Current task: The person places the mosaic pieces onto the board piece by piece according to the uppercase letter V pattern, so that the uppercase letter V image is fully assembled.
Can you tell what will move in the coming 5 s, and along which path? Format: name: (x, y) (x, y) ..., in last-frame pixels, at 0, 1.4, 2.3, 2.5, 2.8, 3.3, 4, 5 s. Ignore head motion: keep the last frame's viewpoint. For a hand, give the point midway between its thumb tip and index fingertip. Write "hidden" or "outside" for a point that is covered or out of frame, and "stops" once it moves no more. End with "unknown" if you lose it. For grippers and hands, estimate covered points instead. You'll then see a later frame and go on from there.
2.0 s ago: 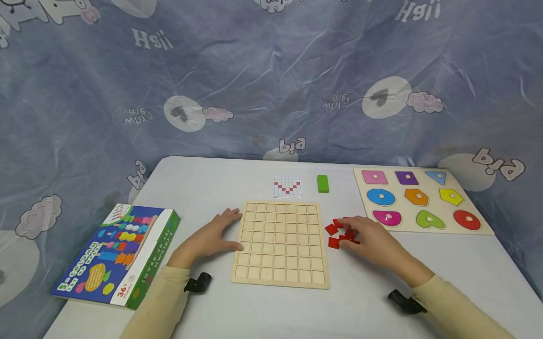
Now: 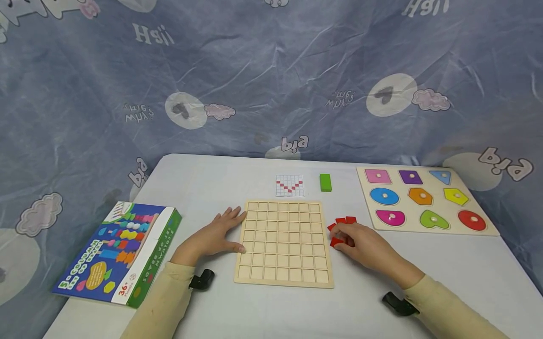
red square mosaic tile: (335, 242) (305, 243) (285, 256) (282, 259) stops
right hand: (338, 244) (311, 243) (291, 256) (288, 258) (288, 260) (286, 261) (286, 259) (312, 249)

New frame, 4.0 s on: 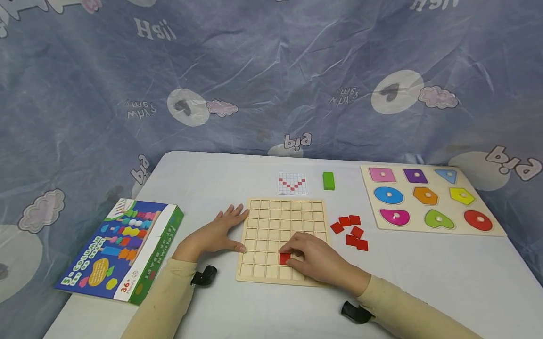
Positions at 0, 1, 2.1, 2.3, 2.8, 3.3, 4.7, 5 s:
red square mosaic tile: (351, 240) hidden (351, 240) (351, 240) (346, 242) (345, 242) (333, 240) (324, 239)
right hand: (289, 259) (315, 249) (354, 243) (355, 242) (351, 243) (349, 244) (338, 240) (330, 240)

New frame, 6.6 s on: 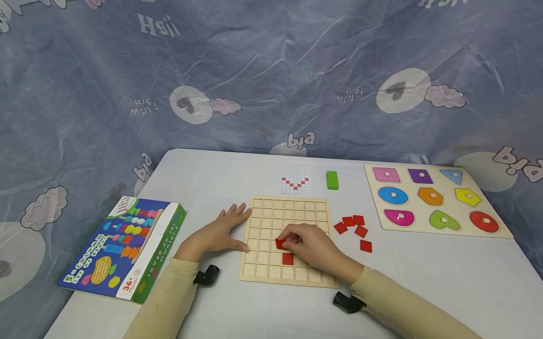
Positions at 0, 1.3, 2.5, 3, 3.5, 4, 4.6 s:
right hand: (287, 245) (281, 246) (283, 244) (297, 244) (326, 242) (354, 243) (370, 246)

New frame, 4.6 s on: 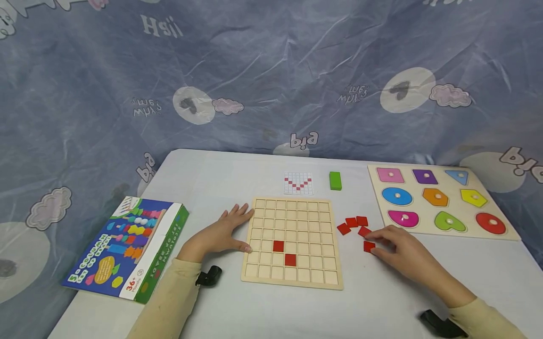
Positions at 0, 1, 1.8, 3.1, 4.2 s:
red square mosaic tile: (369, 247) (354, 245) (350, 242) (319, 232) (285, 232)
right hand: (374, 247) (358, 247) (357, 244) (325, 233) (291, 231)

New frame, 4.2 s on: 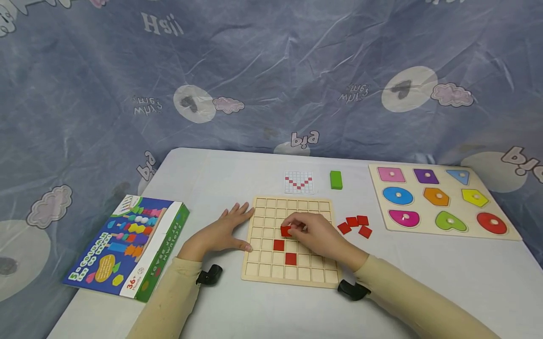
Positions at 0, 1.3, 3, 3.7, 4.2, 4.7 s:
red square mosaic tile: (286, 231) (268, 233) stops
right hand: (292, 230) (274, 232) (274, 232) (283, 231) (299, 232) (321, 233)

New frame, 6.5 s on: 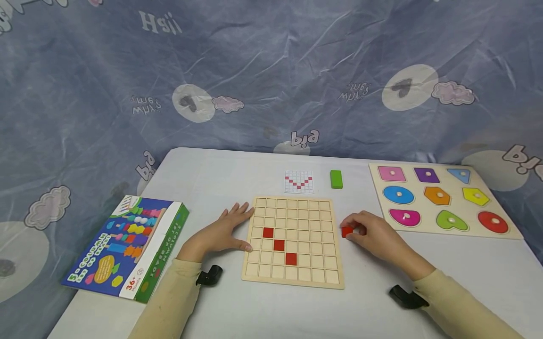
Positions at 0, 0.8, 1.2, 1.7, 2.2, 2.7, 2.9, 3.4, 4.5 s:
red square mosaic tile: (347, 232) (348, 233) (348, 229) (342, 225) (331, 222) (319, 222) (312, 222) (295, 222) (266, 220)
right hand: (351, 233) (352, 235) (353, 230) (348, 225) (340, 223) (326, 222) (320, 222) (303, 220) (274, 218)

